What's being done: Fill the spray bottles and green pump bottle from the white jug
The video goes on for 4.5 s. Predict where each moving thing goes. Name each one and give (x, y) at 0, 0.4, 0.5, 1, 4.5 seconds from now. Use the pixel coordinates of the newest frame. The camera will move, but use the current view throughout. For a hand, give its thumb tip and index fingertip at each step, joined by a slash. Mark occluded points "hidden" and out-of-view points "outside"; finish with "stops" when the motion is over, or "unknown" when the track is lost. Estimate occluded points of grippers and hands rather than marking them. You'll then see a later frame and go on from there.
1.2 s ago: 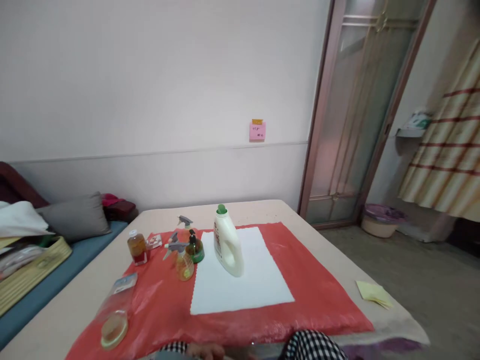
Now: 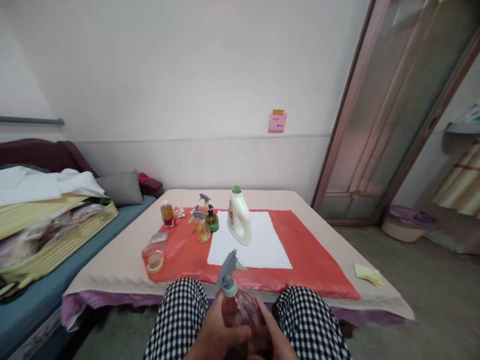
pink spray bottle with grey trigger: (241, 315) (216, 239) (215, 238) (212, 245) (214, 246)
right hand: (247, 347)/(250, 296) (277, 309)/(276, 286) (276, 311)/(274, 287) (274, 311)/(268, 293) unknown

